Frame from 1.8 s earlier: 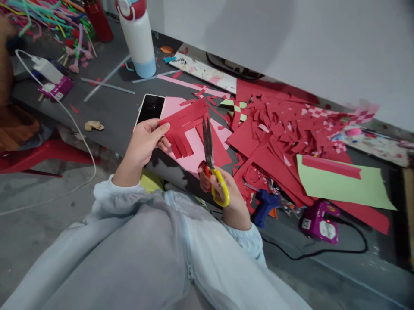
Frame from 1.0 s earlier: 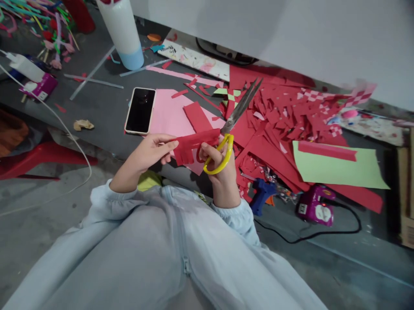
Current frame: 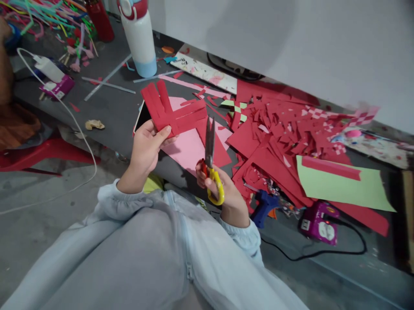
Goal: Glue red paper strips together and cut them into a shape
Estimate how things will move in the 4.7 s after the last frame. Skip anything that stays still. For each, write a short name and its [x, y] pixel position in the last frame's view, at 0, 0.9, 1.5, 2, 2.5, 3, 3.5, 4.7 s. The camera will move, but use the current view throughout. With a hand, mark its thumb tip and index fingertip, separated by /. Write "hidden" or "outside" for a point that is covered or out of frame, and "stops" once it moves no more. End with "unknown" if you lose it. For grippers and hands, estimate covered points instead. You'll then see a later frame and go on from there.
yellow and red handled scissors: [209, 163] [195, 166] [194, 161] [193, 159] stops
glued red paper strip shape: [171, 115] [172, 119] [178, 124] [177, 123] [181, 123] [178, 123] [177, 124] [171, 116]
left hand: [176, 125]/[167, 124] [184, 133]/[175, 137] [190, 138]/[180, 141] [188, 132]/[179, 135] [191, 132]/[183, 138] [190, 131]/[182, 134] [190, 132]/[182, 137] [183, 123]/[175, 131]
right hand: [202, 182]/[197, 173] [190, 181]/[189, 176] [190, 176]/[184, 171] [190, 177]/[184, 171] [191, 176]/[179, 170] [188, 170]/[181, 173] [188, 170]/[186, 175] [193, 168]/[186, 173]

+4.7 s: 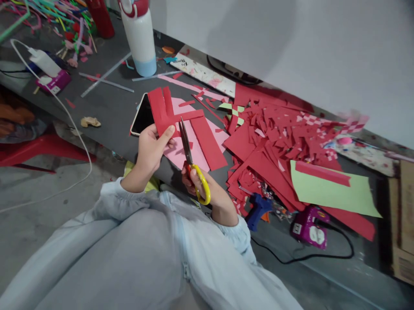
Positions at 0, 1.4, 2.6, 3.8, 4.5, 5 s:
yellow and red handled scissors: [190, 159] [221, 123] [217, 125] [217, 123] [201, 129] [196, 136]
glued red paper strip shape: [169, 116] [179, 135] [181, 144] [181, 143] [158, 120] [156, 122]
left hand: [180, 124]/[172, 131] [167, 126]/[170, 128] [179, 148]/[173, 152] [180, 144]/[177, 144] [162, 124]/[155, 123] [148, 128]/[151, 113]
right hand: [189, 170]/[182, 175] [189, 142]/[201, 137] [188, 136]/[204, 137] [190, 137]/[202, 139] [190, 136]/[194, 145] [185, 145]/[188, 152]

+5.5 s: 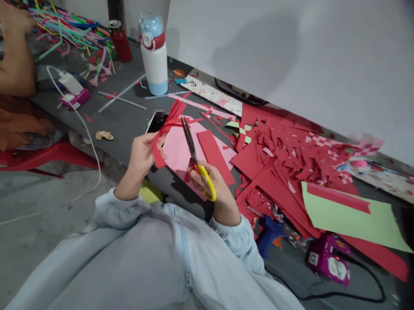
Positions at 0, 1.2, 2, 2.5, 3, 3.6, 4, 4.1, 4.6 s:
yellow and red handled scissors: [195, 160] [184, 166] [187, 164] stops
glued red paper strip shape: [166, 129] [159, 121] [157, 127] [160, 128] [165, 131] stops
left hand: [169, 138]/[166, 143] [163, 131]/[157, 134] [164, 129]/[156, 135] [171, 132]/[161, 139] [178, 134]/[171, 145] [180, 136]/[174, 143] [179, 138]/[172, 149] [178, 138]/[172, 148] [174, 139]/[171, 148]
right hand: [185, 176]/[189, 173] [182, 183]/[181, 180] [186, 180]/[182, 176] [184, 179]/[182, 176] [186, 178]/[181, 177] [190, 178]/[185, 179] stops

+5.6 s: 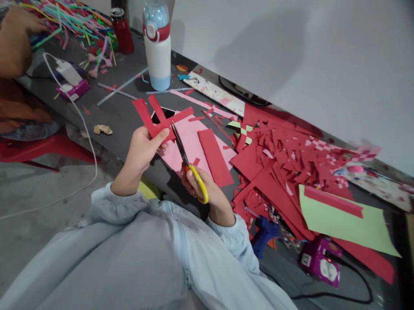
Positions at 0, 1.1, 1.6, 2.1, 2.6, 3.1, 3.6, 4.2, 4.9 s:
glued red paper strip shape: [160, 123] [164, 136] [172, 140] [176, 143] stops
left hand: [174, 128]/[166, 136] [162, 127]/[158, 135] [173, 130]/[168, 139] [178, 132]/[171, 142] stops

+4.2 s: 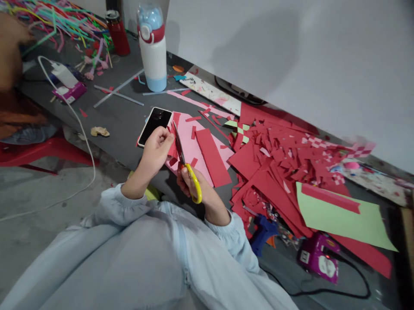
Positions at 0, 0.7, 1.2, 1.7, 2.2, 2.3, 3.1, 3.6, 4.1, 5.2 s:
yellow and red handled scissors: [182, 159] [182, 160] [182, 160] [185, 159] [184, 159] [184, 159] [213, 146] [219, 145] [231, 146] [221, 146]
glued red paper strip shape: [172, 143] [172, 144] [172, 145] [177, 150] [177, 150] [177, 150] [174, 148] [176, 163] [183, 161] [179, 158]
left hand: [172, 135]/[170, 142] [174, 135]/[169, 142] [172, 136]/[169, 143] [175, 141]/[173, 147] [178, 141]/[175, 146] [178, 142]/[175, 146] [175, 135]/[168, 140] [183, 150]/[176, 150] [172, 134]/[177, 147] [189, 160]/[179, 157]
right hand: [181, 167]/[181, 178] [177, 169]/[181, 180] [177, 168]/[180, 182] [182, 167]/[179, 179] [183, 166]/[179, 179] [183, 166]/[179, 179] [205, 147]/[201, 162] [200, 155]/[203, 160] [200, 155]/[213, 157] [199, 154]/[205, 159]

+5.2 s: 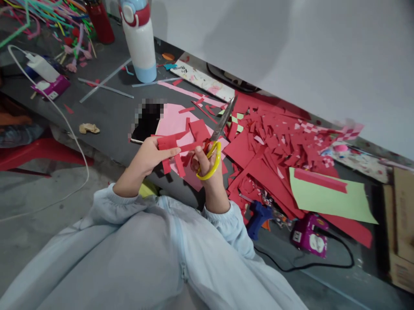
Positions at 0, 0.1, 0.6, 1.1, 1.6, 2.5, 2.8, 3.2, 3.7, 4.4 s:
yellow and red handled scissors: [215, 137] [221, 136] [218, 136] [205, 137] [185, 147] [184, 146] [184, 146] [184, 146] [180, 147] [181, 148]
glued red paper strip shape: [173, 152] [175, 154] [174, 156] [167, 139] [161, 119] [175, 123] [175, 123] [173, 122] stops
left hand: [183, 153]/[173, 151] [185, 158]/[175, 156] [185, 156]/[175, 158] [175, 134]/[166, 136] [167, 109]/[159, 116] [178, 116]/[170, 124] [179, 117]/[172, 124] [180, 117]/[171, 121] [179, 112]/[171, 118] [183, 122]/[173, 124]
right hand: [193, 146]/[199, 151] [192, 148]/[205, 150] [188, 151]/[203, 150] [191, 147]/[193, 155] [181, 162]/[175, 164] [180, 159]/[172, 164] [180, 158]/[171, 164] [181, 156]/[172, 163] [178, 159]/[172, 166] [177, 160]/[172, 167]

